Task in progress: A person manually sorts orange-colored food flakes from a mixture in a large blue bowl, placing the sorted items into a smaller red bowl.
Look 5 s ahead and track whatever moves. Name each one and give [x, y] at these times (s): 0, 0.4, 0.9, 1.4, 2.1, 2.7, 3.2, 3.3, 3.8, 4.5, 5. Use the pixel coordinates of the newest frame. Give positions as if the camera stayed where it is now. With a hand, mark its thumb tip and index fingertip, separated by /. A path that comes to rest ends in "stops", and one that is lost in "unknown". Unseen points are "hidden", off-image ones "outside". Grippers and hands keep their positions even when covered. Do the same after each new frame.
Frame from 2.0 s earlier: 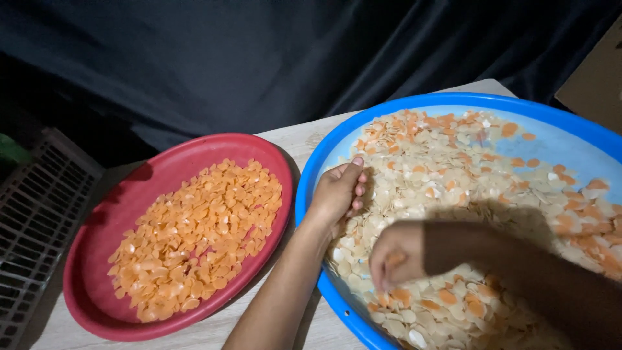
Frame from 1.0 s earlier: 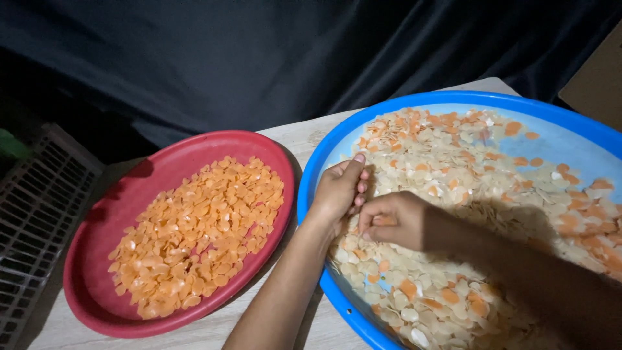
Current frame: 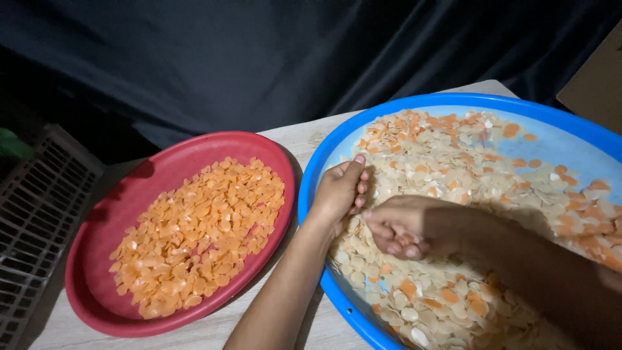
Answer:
handful of orange flakes: [405, 239] [396, 229] [384, 218] [374, 207] [300, 159] hidden hidden hidden hidden hidden hidden
pile of mixed cream and orange flakes: [452, 194] [452, 194] [452, 194] [452, 194] [452, 194] [452, 194] [478, 236] [477, 234] [462, 239] [482, 244] [469, 246]
left hand: [362, 156]/[367, 176] [363, 156]/[368, 176] [370, 168]/[374, 184] [371, 159]/[397, 199] [286, 139]/[306, 139] [180, 150]/[160, 145] [398, 233]/[360, 165] [408, 236]/[373, 166] [426, 203]/[413, 161] [409, 179]/[418, 168] [407, 185]/[407, 176]
right hand: [378, 227]/[391, 238] [390, 273]/[381, 265] [402, 217]/[397, 209] [386, 195]/[369, 188] [427, 150]/[414, 142] [410, 176]/[408, 157] [515, 159]/[545, 150] [487, 168]/[528, 182] [429, 186]/[428, 150] [454, 192]/[451, 207] [422, 207]/[414, 219]

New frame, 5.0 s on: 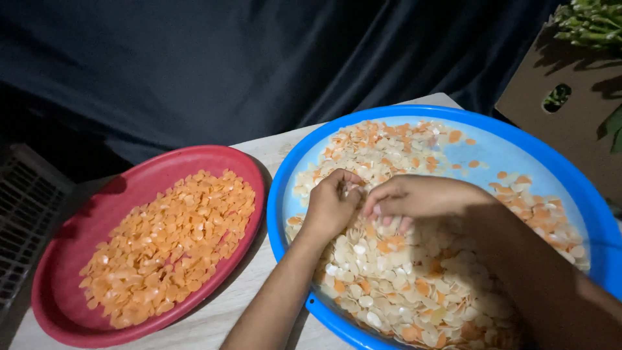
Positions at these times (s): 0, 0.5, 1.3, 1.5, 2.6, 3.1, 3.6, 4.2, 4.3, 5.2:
handful of orange flakes: hidden hidden hidden hidden hidden [408, 153] [407, 169] hidden hidden hidden
left hand: [361, 190]/[361, 182] [344, 180]/[356, 179] [338, 169]/[359, 177] [342, 170]/[361, 178] [347, 171]/[365, 179] [349, 172]/[366, 180] [349, 173]/[366, 180] [352, 173]/[368, 181] [352, 173]/[368, 181] [327, 164]/[344, 167]
right hand: [372, 209]/[367, 221] [399, 192]/[398, 191] [425, 186]/[438, 183] [433, 200]/[435, 199] [426, 153]/[426, 154] [417, 153]/[415, 150] [414, 170]/[409, 166] [417, 162]/[412, 164] [417, 163]/[413, 168] [372, 209]/[370, 209]

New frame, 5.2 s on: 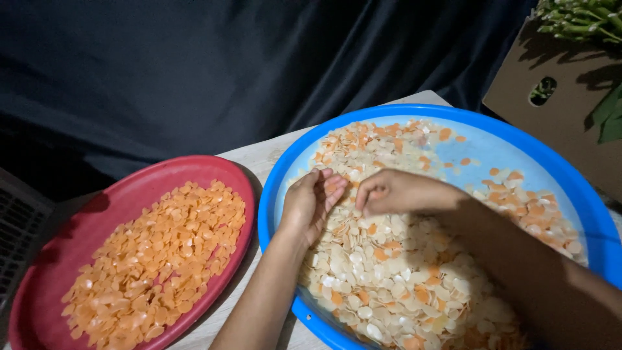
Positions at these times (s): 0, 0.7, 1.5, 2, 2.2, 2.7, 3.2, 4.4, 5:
handful of orange flakes: hidden hidden hidden hidden [395, 187] [396, 186] [398, 185] hidden [379, 208]
right hand: [363, 214]/[361, 214] [370, 191]/[369, 196] [392, 179]/[387, 179] [383, 193]/[372, 204] [380, 175]/[370, 187] [390, 194]/[387, 199] [391, 176]/[386, 188] [377, 191]/[377, 194] [373, 234]/[367, 225]

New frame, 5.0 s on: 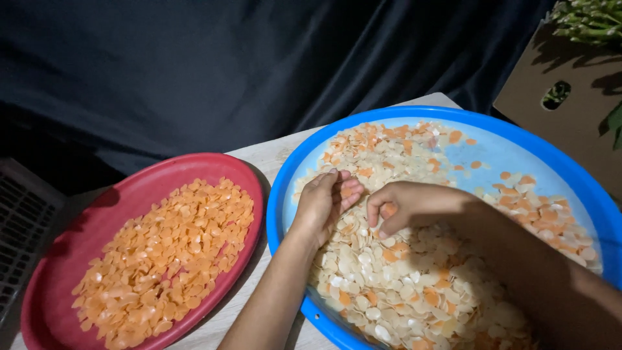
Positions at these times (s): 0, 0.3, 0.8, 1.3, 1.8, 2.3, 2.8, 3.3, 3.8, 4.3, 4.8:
handful of orange flakes: [388, 210] [387, 203] [354, 202] hidden hidden hidden hidden hidden hidden hidden hidden
pile of mixed cream and orange flakes: [416, 240] [416, 240] [416, 240] [412, 267] [414, 238] [412, 240] [412, 250] [410, 242] [407, 248] stops
left hand: [334, 170]/[349, 175] [337, 171]/[353, 176] [342, 168]/[369, 186] [316, 165]/[331, 169] [313, 168]/[330, 172] [316, 166]/[332, 170] [317, 165]/[334, 170] [318, 166]/[335, 170] stops
right hand: [381, 236]/[375, 227] [380, 222]/[375, 220] [356, 180]/[340, 176] [358, 285]/[340, 251] [383, 202]/[371, 195] [359, 203]/[348, 209] [354, 232]/[342, 234] [372, 220]/[358, 224] [368, 203]/[360, 211] [366, 211]/[358, 213] [356, 224]/[346, 227]

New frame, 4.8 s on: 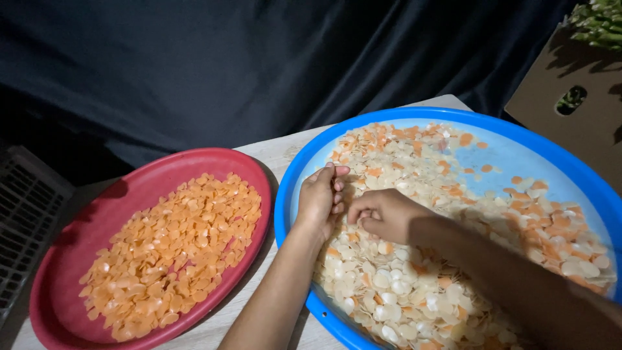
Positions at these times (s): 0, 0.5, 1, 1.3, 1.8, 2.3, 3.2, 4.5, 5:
right hand: [365, 224]/[355, 226] [362, 231]/[357, 225] [367, 213]/[363, 227] [391, 244]/[392, 241] [419, 268]/[418, 278] [369, 221]/[357, 222] [378, 196]/[381, 199] [380, 190]/[388, 203] [381, 195]/[379, 197]

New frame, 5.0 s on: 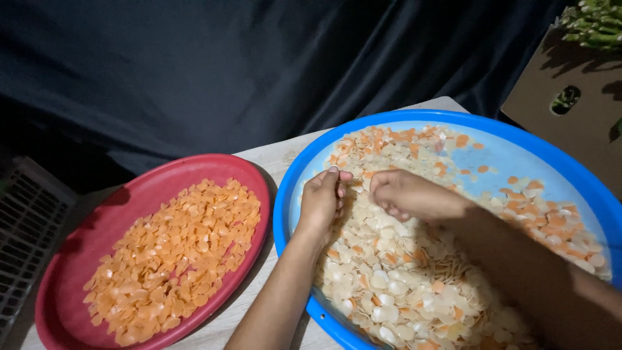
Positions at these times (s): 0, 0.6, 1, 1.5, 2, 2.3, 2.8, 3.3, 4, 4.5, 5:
handful of orange flakes: hidden hidden hidden hidden [354, 212] [356, 210] [343, 194] [336, 193] stops
left hand: [334, 170]/[352, 177] [336, 168]/[355, 177] [336, 169]/[354, 178] [336, 170]/[354, 178] [351, 177]/[374, 201] [344, 170]/[378, 200] [341, 175]/[357, 184] [335, 172]/[351, 180] [322, 165]/[347, 171] [327, 167]/[347, 172] [329, 167]/[349, 174]
right hand: [379, 198]/[377, 200] [382, 246]/[375, 239] [384, 231]/[386, 232] [373, 191]/[369, 190] [367, 184]/[355, 185] [366, 176]/[347, 176] [447, 225]/[448, 206] [368, 223]/[355, 209] [378, 193]/[374, 193] [369, 208]/[368, 209] [374, 235]/[369, 231]

